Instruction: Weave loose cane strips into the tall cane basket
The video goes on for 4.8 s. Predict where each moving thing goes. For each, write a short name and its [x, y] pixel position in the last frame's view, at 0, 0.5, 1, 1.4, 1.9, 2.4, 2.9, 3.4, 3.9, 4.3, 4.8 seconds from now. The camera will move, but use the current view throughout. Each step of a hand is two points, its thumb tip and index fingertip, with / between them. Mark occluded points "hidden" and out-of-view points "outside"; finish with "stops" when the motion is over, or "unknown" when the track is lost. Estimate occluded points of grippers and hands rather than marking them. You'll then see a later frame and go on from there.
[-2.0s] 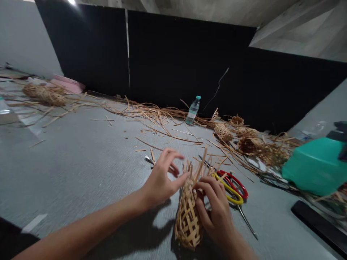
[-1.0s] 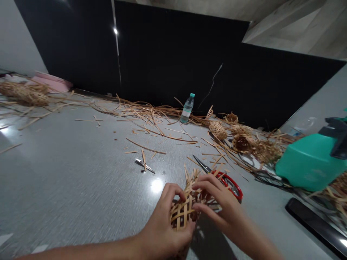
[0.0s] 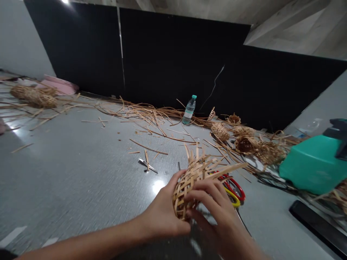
left hand: [191, 228]/[191, 174] [190, 226]/[192, 176] [184, 218]/[188, 172] [184, 218]/[190, 173] [183, 221]/[190, 175] [179, 219]/[190, 176] [189, 217]/[193, 172] [184, 210]/[195, 187] [174, 200]/[182, 170] [180, 212]/[184, 182] [180, 207]/[187, 187]
right hand: [192, 207]/[186, 202] [195, 203]/[189, 203] [191, 203]/[186, 198] [190, 203]/[186, 201] [193, 203]/[186, 195] [191, 203]/[186, 195] [218, 185]/[212, 179] [214, 175]/[213, 174] [206, 180]/[215, 174] [209, 185]/[219, 177] [191, 194]/[187, 187]

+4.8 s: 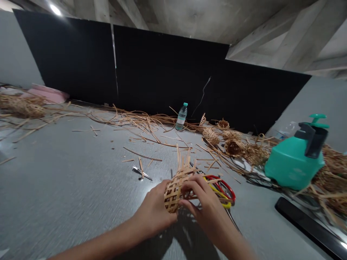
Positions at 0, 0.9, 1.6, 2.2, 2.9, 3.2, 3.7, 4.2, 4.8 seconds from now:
left hand: [174, 213]/[181, 192] [167, 206]/[175, 179] [169, 206]/[177, 182] unknown
right hand: [185, 199]/[181, 192] [206, 178]/[206, 181] [200, 186]/[199, 192] [188, 192]/[184, 185] [183, 193]/[177, 190] [184, 195]/[180, 197] [182, 198]/[178, 195] [205, 181]/[204, 180] [204, 188]/[206, 179]

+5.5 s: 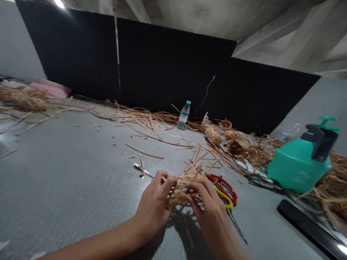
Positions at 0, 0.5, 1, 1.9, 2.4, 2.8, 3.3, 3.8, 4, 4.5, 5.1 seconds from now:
tall woven cane basket: [182, 190] [181, 187] [182, 188] [183, 184] [182, 186] [181, 184] [180, 184] [185, 199] [184, 201] [178, 204] [177, 205]
left hand: [167, 200]/[178, 186] [167, 194]/[179, 182] [171, 193]/[181, 184] [166, 190]/[181, 175] [166, 189]/[184, 176] [168, 196]/[179, 171] [177, 202]/[176, 179] [188, 208]/[193, 195] [184, 209]/[194, 195] [181, 190]/[184, 174] [178, 186]/[188, 186]
right hand: [189, 192]/[185, 189] [188, 194]/[186, 184] [189, 193]/[187, 186] [191, 191]/[196, 179] [190, 192]/[192, 183] [193, 191]/[193, 180] [195, 190]/[192, 182] [200, 184]/[203, 177] [197, 186]/[206, 173] [189, 191]/[193, 189] [190, 190]/[189, 194]

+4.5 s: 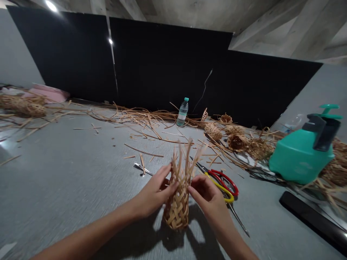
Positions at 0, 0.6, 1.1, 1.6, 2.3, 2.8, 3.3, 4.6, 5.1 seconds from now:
tall woven cane basket: [178, 200] [175, 201] [176, 209] [184, 210] [185, 220] [182, 219] [197, 228] [186, 229] [179, 222]
left hand: [179, 186]/[183, 171] [176, 182]/[186, 182] [178, 185]/[183, 186] [180, 186]/[188, 173] [183, 187]/[194, 188] [182, 185]/[191, 176] [182, 182]/[177, 177] [178, 175]/[181, 181] [173, 171]/[177, 157]
right hand: [188, 187]/[192, 185] [189, 186]/[187, 190] [186, 189]/[184, 192] [189, 185]/[186, 180] [186, 191]/[188, 194] [194, 182]/[191, 181] [190, 185]/[190, 184] [193, 183]/[192, 186] [184, 193]/[187, 187]

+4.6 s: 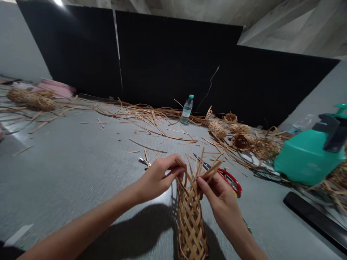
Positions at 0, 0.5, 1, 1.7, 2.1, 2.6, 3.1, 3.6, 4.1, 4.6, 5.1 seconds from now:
tall woven cane basket: [190, 220] [183, 214] [177, 225] [182, 224] [189, 224] [190, 223] [182, 225] [181, 224] [183, 224] [184, 224] [190, 224]
small metal tool: [146, 163] [146, 163] [146, 163] [146, 163] [144, 164] [137, 168] stops
left hand: [183, 169]/[186, 175] [178, 165]/[183, 152] [182, 181]/[187, 181] [183, 185]/[186, 193] [184, 186]/[191, 192] [180, 186]/[187, 187] [181, 187]/[183, 190] [182, 188]/[188, 188] [185, 192]/[183, 191] [182, 190]/[184, 192] [187, 189]/[191, 192]
right hand: [197, 178]/[196, 180] [189, 186]/[191, 181] [181, 193]/[185, 186] [181, 196]/[181, 194] [181, 193]/[182, 188] [182, 193]/[185, 187] [183, 192]/[184, 191] [185, 192]/[183, 192] [187, 190]/[191, 193] [189, 191]/[190, 191] [188, 186]/[193, 190]

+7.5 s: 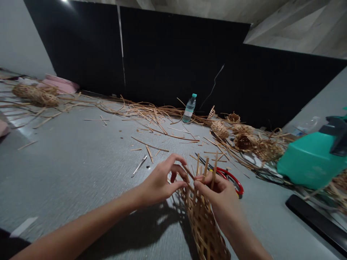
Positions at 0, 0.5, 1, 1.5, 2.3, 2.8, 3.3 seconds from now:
tall woven cane basket: [204, 222] [207, 222] [209, 220] [202, 198] [188, 190] stops
left hand: [188, 186]/[187, 169] [190, 183]/[190, 174] [191, 184]/[191, 169] [186, 175]/[182, 176] [187, 177]/[184, 179] stops
right hand: [194, 182]/[203, 189] [196, 184]/[205, 188] [195, 186]/[203, 187] [204, 179]/[209, 166] [191, 181]/[186, 185] [189, 184]/[187, 189] [188, 179]/[187, 187]

